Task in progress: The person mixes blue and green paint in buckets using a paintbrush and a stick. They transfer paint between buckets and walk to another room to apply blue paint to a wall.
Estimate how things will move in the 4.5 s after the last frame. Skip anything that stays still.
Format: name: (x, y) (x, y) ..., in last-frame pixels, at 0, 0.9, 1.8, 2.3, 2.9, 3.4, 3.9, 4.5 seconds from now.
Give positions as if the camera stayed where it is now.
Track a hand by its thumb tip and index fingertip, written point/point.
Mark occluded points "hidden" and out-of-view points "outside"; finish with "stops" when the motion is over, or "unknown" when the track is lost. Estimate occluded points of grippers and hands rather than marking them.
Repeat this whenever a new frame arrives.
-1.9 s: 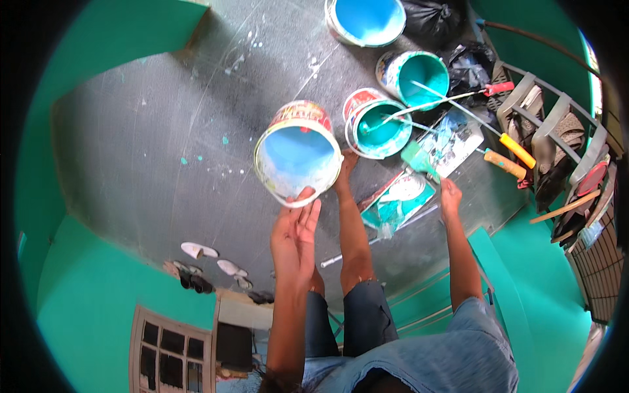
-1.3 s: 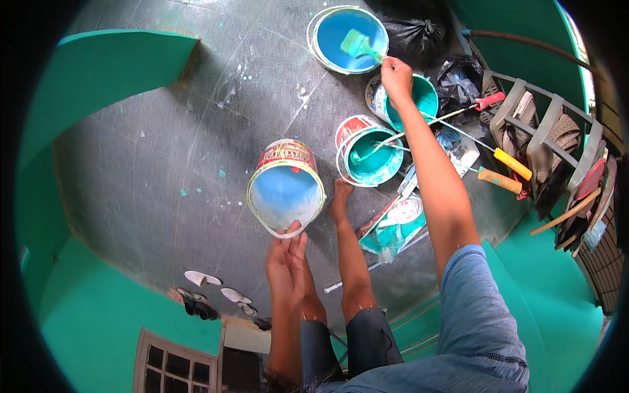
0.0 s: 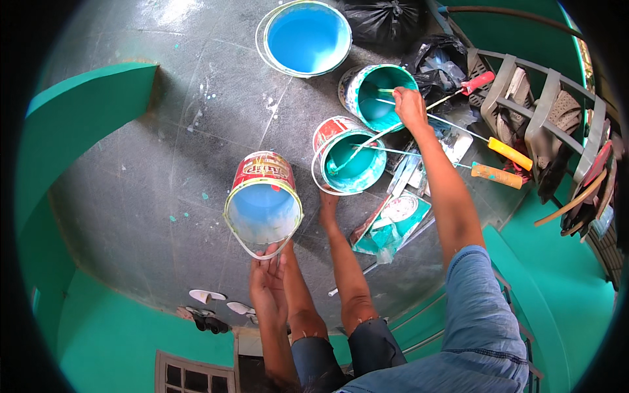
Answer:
red-labelled paint bucket with yellowish rim: (263, 204) (269, 148) (261, 136) stops
small yellowish paintbrush with red tip: (276, 189) (289, 126) (263, 145) (274, 139) (264, 139) (272, 140) (273, 132) (279, 131)
left hand: (259, 263)/(262, 248) (272, 185)/(275, 174) (246, 175)/(254, 182) (244, 172)/(254, 177) stops
right hand: (394, 97)/(395, 94) (307, 138)/(304, 133) (278, 145)/(278, 143) (283, 139)/(282, 134) (274, 141)/(272, 134) (280, 142)/(278, 135) (279, 133)/(283, 128) (295, 130)/(293, 124)

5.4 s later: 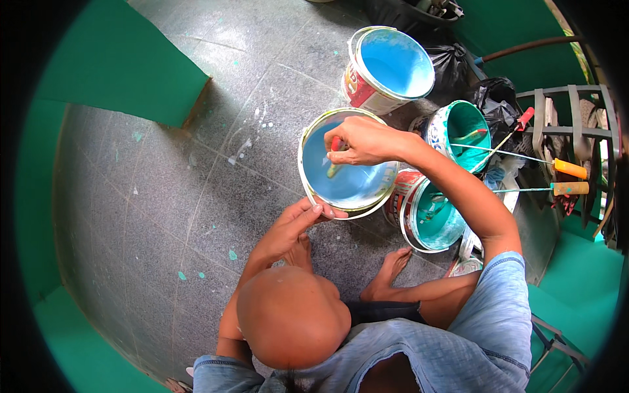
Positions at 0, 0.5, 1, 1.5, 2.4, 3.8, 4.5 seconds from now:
wide green-stained paintbrush: (470, 136) (470, 136) (470, 136) (470, 136) (461, 124) (448, 128) (486, 137)
small yellowish paintbrush with red tip: (334, 159) (350, 173) (342, 157) (357, 159) (355, 163) (358, 165) (360, 164)
left hand: (318, 204)/(331, 214) (319, 205)/(331, 216) (320, 199)/(329, 203) (336, 176)/(343, 156) (327, 181)/(338, 161) (336, 177)/(346, 161) unknown
right hand: (334, 157)/(338, 151) (350, 177)/(352, 169) (348, 164)/(353, 155) (364, 164)/(359, 159) (462, 134)/(462, 131) (449, 134)/(449, 131) (505, 144)/(501, 144)

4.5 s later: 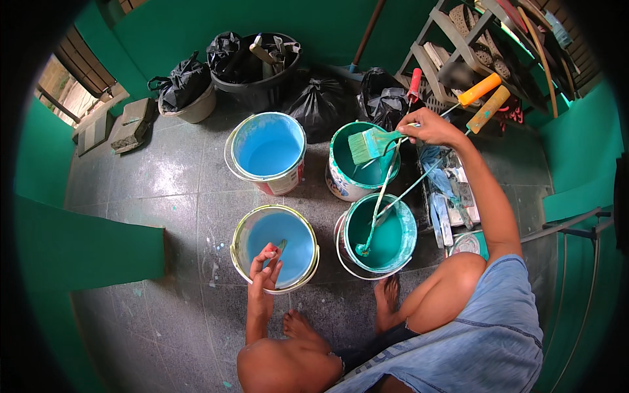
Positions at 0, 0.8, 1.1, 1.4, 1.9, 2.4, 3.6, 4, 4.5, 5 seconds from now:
wide green-stained paintbrush: (378, 141) (349, 155) (351, 152) (366, 146) (361, 154) (355, 155) (376, 144) (374, 144) (371, 127) (374, 134)
right hand: (399, 132)/(399, 133) (357, 162)/(356, 159) (357, 161)/(358, 158) (374, 139)/(374, 136) (378, 143)/(374, 146) (375, 145)/(374, 150) (398, 145)/(387, 138) (392, 142)/(387, 136) (385, 126)/(391, 125) (396, 132)/(395, 124)

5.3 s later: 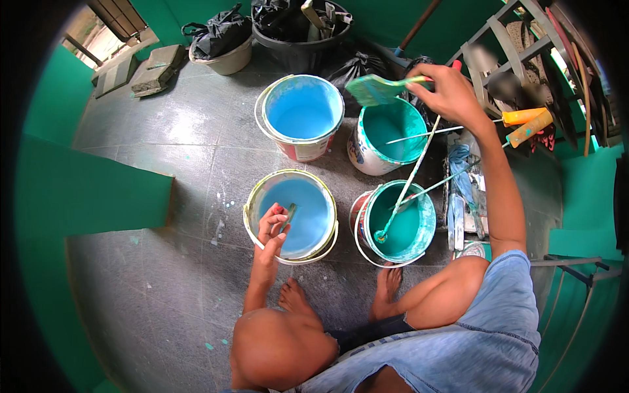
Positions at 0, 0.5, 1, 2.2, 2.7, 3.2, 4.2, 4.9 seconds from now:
red and white bucket of blue paint: (302, 116) (302, 116) (302, 116) (302, 116) (302, 116) (307, 116) (289, 128) (277, 143)
wide green-stained paintbrush: (383, 88) (308, 120) (294, 108) (318, 112) (319, 108) (329, 103) (341, 97) (339, 125)
right hand: (409, 88)/(411, 81) (312, 111)/(313, 107) (303, 106)/(304, 103) (318, 102)/(322, 87) (317, 100)/(324, 85) (324, 95)/(334, 91) (337, 92)/(352, 87) (331, 120)/(338, 111)

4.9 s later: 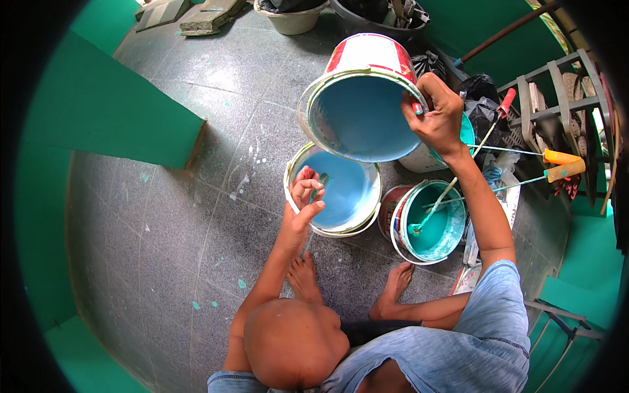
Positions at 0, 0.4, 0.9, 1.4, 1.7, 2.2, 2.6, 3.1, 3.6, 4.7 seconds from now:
wide green-stained paintbrush: (416, 108) (414, 114) (413, 117) (413, 118) (412, 119) (410, 114) (411, 111) (411, 116) (413, 97) (407, 91)
right hand: (408, 101)/(420, 94) (405, 104)/(414, 95) (405, 107)/(414, 97) (405, 103)/(413, 102) (404, 109)/(414, 99) (403, 106)/(411, 94) (403, 104)/(411, 91) (401, 104)/(410, 97) (408, 93)/(420, 87) (405, 88)/(417, 88)

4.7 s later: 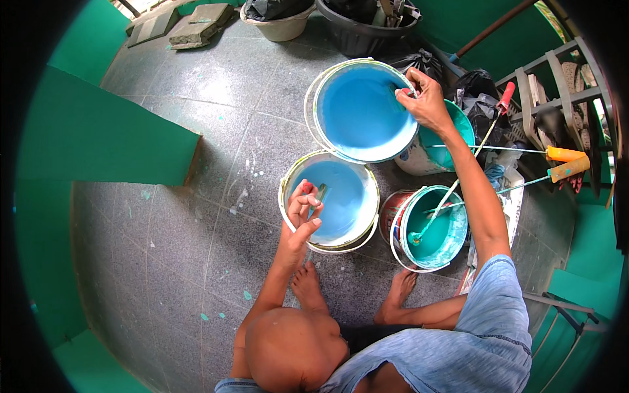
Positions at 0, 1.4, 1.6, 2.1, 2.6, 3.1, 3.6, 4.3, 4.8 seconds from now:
red-labelled paint bucket with yellowish rim: (329, 200) (329, 200) (328, 201) (328, 201) (330, 195) (335, 191) (285, 243) (105, 276) outside
red and white bucket of blue paint: (364, 111) (345, 113) (345, 113) (347, 106) (348, 103) (365, 84) (519, 34) hidden hidden
wide green-stained paintbrush: (401, 95) (367, 104) (364, 104) (370, 96) (382, 83) hidden hidden hidden hidden
small yellowish paintbrush with red tip: (317, 195) (317, 193) (316, 194) (318, 193) (323, 190) (315, 173) (266, 213) (310, 340) outside
left hand: (319, 222)/(316, 200) (318, 223)/(315, 200) (318, 222)/(315, 199) (317, 225)/(315, 205) (322, 213)/(328, 192) (291, 204)/(301, 203) (225, 245)/(227, 254) (79, 240)/(73, 241) outside
right hand: (399, 92)/(411, 91) (364, 94)/(376, 86) (364, 94)/(375, 84) (366, 87)/(381, 80) (314, 104)/(330, 84) (338, 59)/(337, 70) outside/(484, 28) unknown

